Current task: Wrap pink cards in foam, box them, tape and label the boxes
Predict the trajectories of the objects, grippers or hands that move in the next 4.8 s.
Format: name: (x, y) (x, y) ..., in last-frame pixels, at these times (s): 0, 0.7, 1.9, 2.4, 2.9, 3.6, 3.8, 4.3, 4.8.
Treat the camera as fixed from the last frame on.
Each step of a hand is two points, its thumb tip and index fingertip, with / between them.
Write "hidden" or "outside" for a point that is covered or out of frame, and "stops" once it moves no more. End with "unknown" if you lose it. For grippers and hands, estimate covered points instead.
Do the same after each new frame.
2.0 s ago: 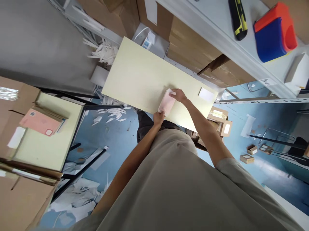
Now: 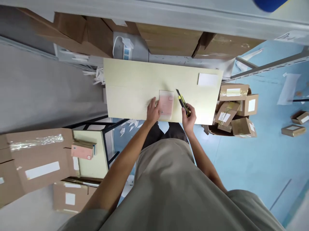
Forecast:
black and yellow utility knife: (183, 103) (161, 100) (158, 100) (157, 110) (155, 124) (174, 100) (194, 40) outside outside
left hand: (159, 111)/(160, 101) (153, 102)/(156, 93) (153, 102)/(157, 93) (154, 102)/(157, 93) (154, 103)/(157, 93) (160, 102)/(162, 92) (171, 70)/(177, 62) (164, 55)/(168, 48) (160, 108)/(160, 104)
right hand: (180, 111)/(182, 100) (158, 105)/(163, 98) (157, 106)/(160, 97) (157, 116)/(159, 106) (157, 130)/(157, 122) (170, 111)/(181, 98) (187, 66)/(201, 48) outside (172, 103)/(173, 99)

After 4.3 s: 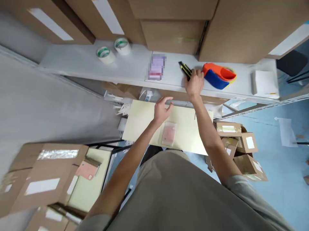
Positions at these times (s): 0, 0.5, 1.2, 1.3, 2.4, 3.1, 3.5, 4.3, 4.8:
pink card wrapped in foam: (168, 133) (170, 132) (169, 129) (167, 125) (162, 118) (159, 122) (151, 119) (133, 116) (135, 111)
left hand: (170, 102)/(172, 99) (165, 136)/(166, 132) (166, 132)/(165, 128) (162, 124)/(161, 121) (163, 131)/(165, 121) (146, 124)/(148, 112) (153, 127)/(153, 120) (129, 118)/(132, 115) (130, 118)/(130, 111)
right hand: (189, 74)/(192, 72) (175, 131)/(176, 129) (167, 130)/(170, 130) (168, 128)/(169, 127) (156, 121)/(158, 124) (166, 119)/(162, 122) (150, 123)/(149, 124) (134, 118)/(138, 117) (132, 116)/(136, 116)

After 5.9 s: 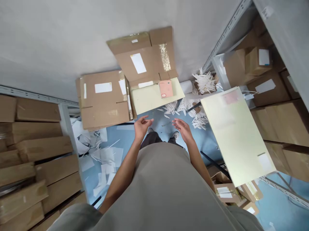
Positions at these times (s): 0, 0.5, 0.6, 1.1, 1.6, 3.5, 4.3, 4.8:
cardboard box with white labels: (104, 98) (102, 100) (101, 100) (75, 96) hidden (276, 134) (267, 139) (289, 140)
left hand: (153, 119)/(150, 118) (118, 125)/(115, 114) (115, 125)/(116, 116) (68, 119)/(70, 109) unknown
right hand: (175, 121)/(174, 119) (134, 123)/(137, 121) (129, 124)/(133, 122) (114, 120)/(121, 118) (129, 115)/(134, 113) (276, 168)/(280, 172) (274, 161)/(261, 151) outside/(299, 157)

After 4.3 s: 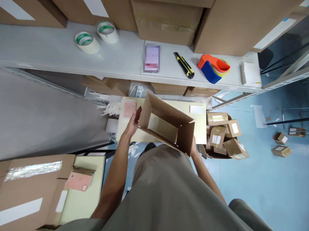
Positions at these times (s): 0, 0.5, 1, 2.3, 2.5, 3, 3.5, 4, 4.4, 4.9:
cardboard box with white labels: (167, 125) (169, 116) (167, 116) (165, 119) (166, 119) (166, 120) (163, 120) stops
orange and blue tape dispenser: (213, 68) (213, 68) (213, 68) (213, 68) (213, 68) (213, 68) (213, 68) (212, 67) (212, 67) (175, 105)
left hand: (137, 110)/(145, 108) (148, 115)/(145, 107) (146, 117)/(144, 111) (151, 122)/(151, 113) (150, 122)/(150, 112) (150, 122)/(150, 111) (168, 110)/(170, 105) (203, 97)/(208, 91) (184, 114)/(185, 107) (169, 125)/(168, 123)
right hand: (185, 132)/(179, 127) (194, 116)/(191, 108) (192, 117)/(192, 109) (189, 121)/(191, 113) (188, 120)/(187, 116) (188, 120)/(188, 116) (192, 118)/(191, 114) (206, 74)/(212, 66) (207, 73)/(213, 68) (173, 119)/(175, 111)

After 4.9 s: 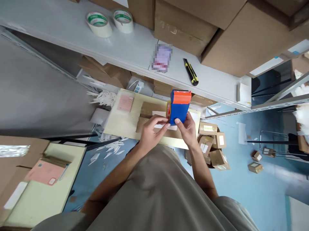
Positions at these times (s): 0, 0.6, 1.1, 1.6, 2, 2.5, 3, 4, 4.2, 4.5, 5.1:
cardboard box with white labels: (154, 119) (154, 119) (154, 119) (154, 119) (154, 119) (159, 120) (159, 120) (159, 123) (159, 123) (161, 123) (163, 123)
orange and blue tape dispenser: (179, 107) (144, 114) (135, 119) (135, 124) (135, 110) (133, 112) (130, 112) (157, 122) (161, 122) (165, 124) (190, 126)
left hand: (169, 124)/(168, 122) (125, 107)/(134, 103) (121, 106)/(129, 113) (122, 114)/(126, 119) (133, 113)/(135, 118) (140, 116)/(141, 119) (141, 118)/(142, 117) (147, 127)/(147, 106) (147, 127)/(147, 107) (144, 120)/(142, 112) (144, 117)/(143, 123)
right hand: (175, 119)/(176, 113) (144, 126)/(152, 122) (138, 131)/(148, 126) (127, 128)/(148, 130) (126, 112)/(151, 120) (125, 114)/(148, 120) (122, 114)/(144, 120) (151, 124)/(169, 127) (156, 124)/(171, 128) (161, 127)/(172, 129) (186, 129)/(196, 132)

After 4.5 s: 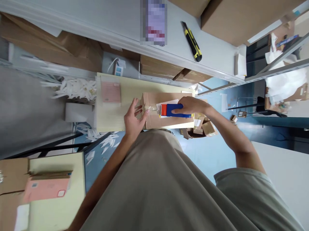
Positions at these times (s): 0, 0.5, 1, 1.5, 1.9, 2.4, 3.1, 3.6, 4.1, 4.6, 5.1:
cardboard box with white labels: (168, 110) (169, 108) (168, 109) (165, 109) (181, 108) (181, 108) (176, 108) (178, 109) (165, 96) (160, 105) (160, 104)
orange and blue tape dispenser: (175, 110) (201, 108) (209, 108) (203, 108) (222, 82) (220, 53) stops
left hand: (151, 110)/(144, 101) (148, 106)/(147, 113) (149, 107)/(148, 117) (149, 104)/(143, 103) (217, 92)/(221, 78) (208, 91)/(215, 74) (156, 109)/(147, 108) (149, 106)/(149, 105) (135, 117)/(137, 115) (134, 119)/(136, 117) unknown
right hand: (171, 114)/(182, 114) (198, 111)/(205, 112) (207, 110)/(213, 111) (201, 110)/(203, 110) (221, 87)/(220, 86) (223, 59)/(222, 48) (192, 106)/(190, 104) (201, 111)/(197, 108) (183, 122)/(181, 123) (179, 120)/(176, 121) (184, 108)/(179, 107)

